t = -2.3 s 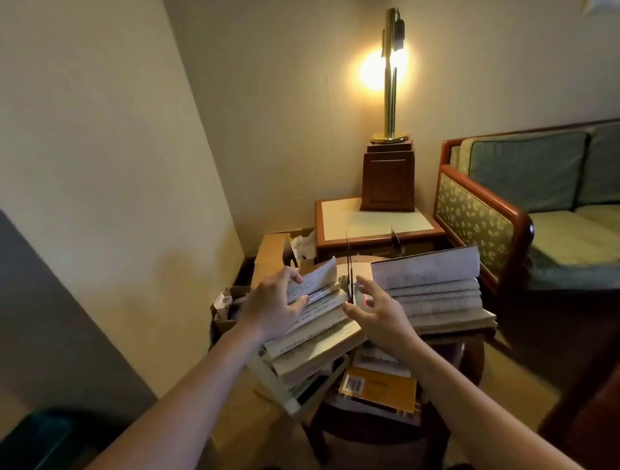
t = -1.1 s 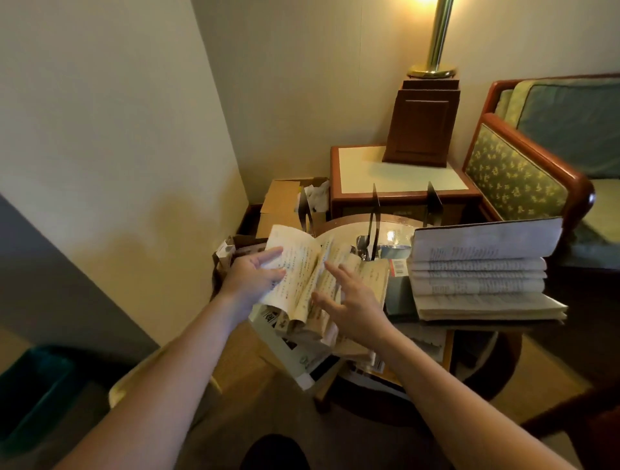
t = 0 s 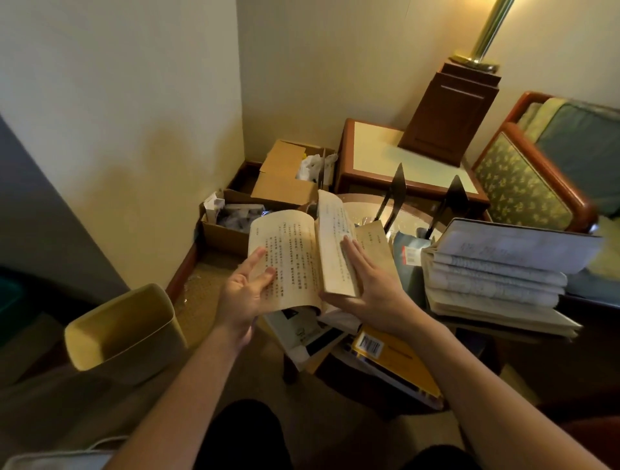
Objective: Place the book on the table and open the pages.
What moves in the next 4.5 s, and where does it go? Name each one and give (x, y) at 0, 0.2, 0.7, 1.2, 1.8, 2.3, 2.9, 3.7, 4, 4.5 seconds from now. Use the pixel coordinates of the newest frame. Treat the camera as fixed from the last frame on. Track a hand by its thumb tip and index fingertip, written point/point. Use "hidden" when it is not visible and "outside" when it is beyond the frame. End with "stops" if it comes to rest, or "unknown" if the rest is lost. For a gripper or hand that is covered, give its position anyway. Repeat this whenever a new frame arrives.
blue paperback with yellowed pages: (320, 264) (317, 262) (318, 250) (317, 260) (317, 270) (315, 270) (315, 268) (318, 266) (318, 264) (315, 260)
left hand: (271, 270)/(264, 246) (272, 262)/(263, 237) (281, 248)/(266, 217) (288, 272)/(284, 240) (298, 247)/(296, 228) (288, 252)/(285, 233) (282, 277)/(264, 261) (279, 272)/(266, 237) (279, 272)/(264, 236) (262, 256)/(252, 223)
right hand: (321, 296)/(345, 233) (315, 283)/(338, 227) (297, 270)/(294, 240) (308, 261)/(316, 234) (307, 267)/(316, 238) (306, 269)/(314, 238) (306, 267)/(315, 238) (319, 273)/(342, 219) (337, 267)/(359, 224) (299, 258)/(323, 209)

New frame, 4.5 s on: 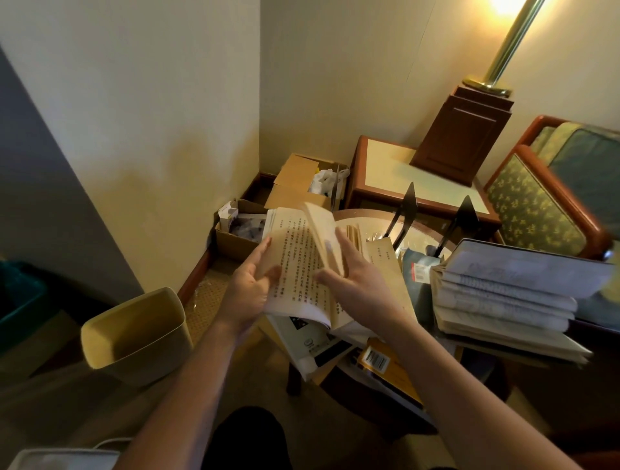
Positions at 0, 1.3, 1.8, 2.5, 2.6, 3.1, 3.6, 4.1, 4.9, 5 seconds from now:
left hand: (277, 267)/(269, 235) (295, 295)/(268, 253) (301, 296)/(281, 265) (298, 302)/(298, 276) (296, 303)/(297, 276) (295, 286)/(296, 262) (294, 269)/(292, 245) (304, 303)/(275, 276) (293, 308)/(276, 271) (292, 308)/(270, 270)
right hand: (312, 271)/(337, 224) (327, 276)/(330, 244) (308, 287)/(314, 255) (307, 288)/(312, 254) (308, 288)/(313, 254) (310, 286)/(313, 255) (310, 285)/(313, 254) (310, 287)/(314, 255) (315, 291)/(334, 246) (326, 291)/(348, 244)

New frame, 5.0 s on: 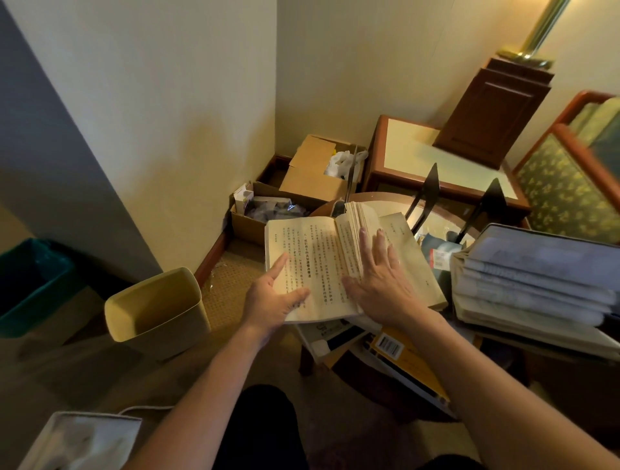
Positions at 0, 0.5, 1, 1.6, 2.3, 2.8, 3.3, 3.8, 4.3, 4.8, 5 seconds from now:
blue paperback with yellowed pages: (349, 264) (352, 259) (355, 256) (360, 264) stops
left hand: (306, 291)/(285, 251) (303, 251)/(285, 221) (325, 251)/(286, 216) (326, 277)/(286, 244) (322, 254)/(319, 230) (328, 250)/(324, 228) (329, 286)/(320, 258) (333, 242)/(327, 224) (335, 280)/(313, 250) (322, 239)/(311, 208) (320, 227)/(312, 205)
right hand: (342, 274)/(365, 226) (364, 243)/(380, 206) (324, 267)/(323, 238) (340, 268)/(341, 237) stops

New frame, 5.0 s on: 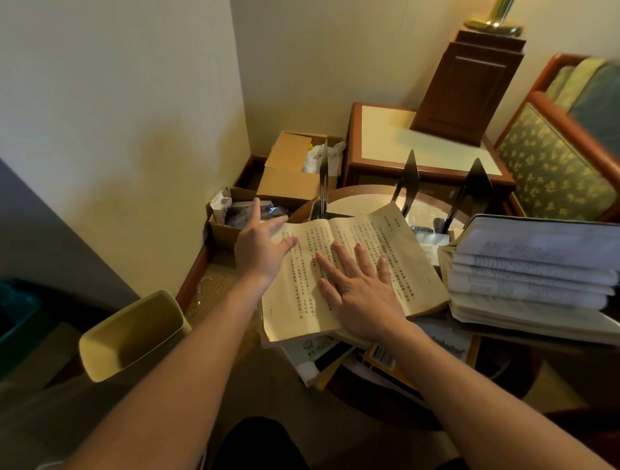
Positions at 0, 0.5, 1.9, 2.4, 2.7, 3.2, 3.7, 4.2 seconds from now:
blue paperback with yellowed pages: (345, 271) (342, 273) (321, 296) (347, 284) (345, 295) (395, 309) (434, 341) (435, 317)
left hand: (294, 237)/(283, 214) (297, 297)/(253, 254) (289, 272)/(253, 218) (350, 328)/(350, 287) (336, 316)/(337, 294) (380, 297)/(392, 267) (426, 318)/(421, 284) (419, 285)/(403, 248)
right hand: (319, 281)/(318, 247) (318, 285)/(320, 249) (384, 285)/(394, 233) (372, 303)/(387, 255) (372, 311)/(364, 274) (420, 311)/(419, 263) (490, 261)/(480, 223) (502, 300)/(480, 249)

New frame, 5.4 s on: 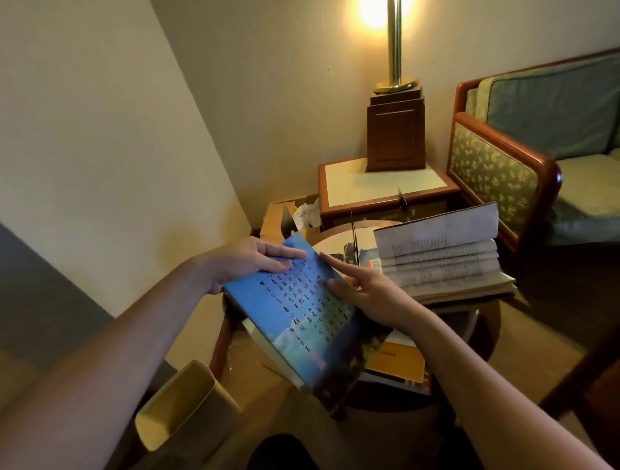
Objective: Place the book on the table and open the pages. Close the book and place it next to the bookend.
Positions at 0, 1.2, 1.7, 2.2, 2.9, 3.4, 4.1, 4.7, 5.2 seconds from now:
blue paperback with yellowed pages: (305, 318) (295, 217) (294, 230) (307, 233) (313, 231) (304, 226) stops
thick dark-covered book with white pages: (441, 257) (441, 257) (441, 257) (441, 257) (441, 257) (441, 257) (441, 257) (445, 261) (443, 270)
left hand: (289, 267)/(304, 261) (281, 186)/(285, 181) (283, 203)/(285, 199) (300, 227)/(299, 204) (309, 232)/(295, 204) (314, 246)/(297, 217) (386, 254)/(394, 225) (435, 244)/(447, 243) (425, 238)/(431, 229)
right hand: (328, 278)/(319, 252) (307, 285)/(319, 263) (303, 289)/(313, 264) (304, 289)/(314, 264) (303, 290)/(313, 265) (304, 294)/(314, 267) (405, 289)/(424, 260) (448, 285)/(478, 266) (465, 285)/(492, 267)

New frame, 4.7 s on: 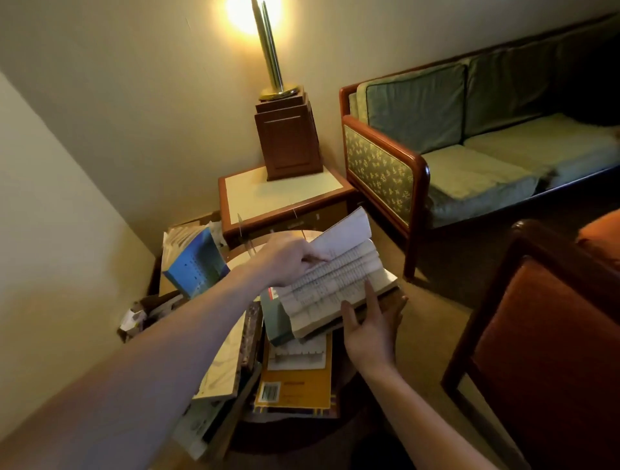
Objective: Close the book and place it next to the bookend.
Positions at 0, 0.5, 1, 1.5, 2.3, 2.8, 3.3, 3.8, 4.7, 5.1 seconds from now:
thick dark-covered book with white pages: (334, 276) (333, 286) (277, 294) (198, 319) (182, 334) (183, 336) (183, 336) (178, 339) (201, 340) (201, 341)
left hand: (321, 262)/(333, 257) (308, 259)/(315, 246) (244, 274)/(249, 256) (150, 328)/(149, 307) (144, 348)/(145, 329) (141, 355)/(143, 334) (142, 360)/(144, 338) (121, 349)/(138, 347) (170, 350)/(167, 326) (168, 358)/(162, 333)
right hand: (339, 302)/(365, 275) (354, 298)/(377, 273) (308, 297)/(315, 272) (253, 307)/(247, 283) (186, 370)/(186, 314) (198, 376)/(192, 320) (171, 382)/(176, 329) (166, 392)/(160, 343) (181, 369)/(189, 331) (184, 366)/(189, 331)

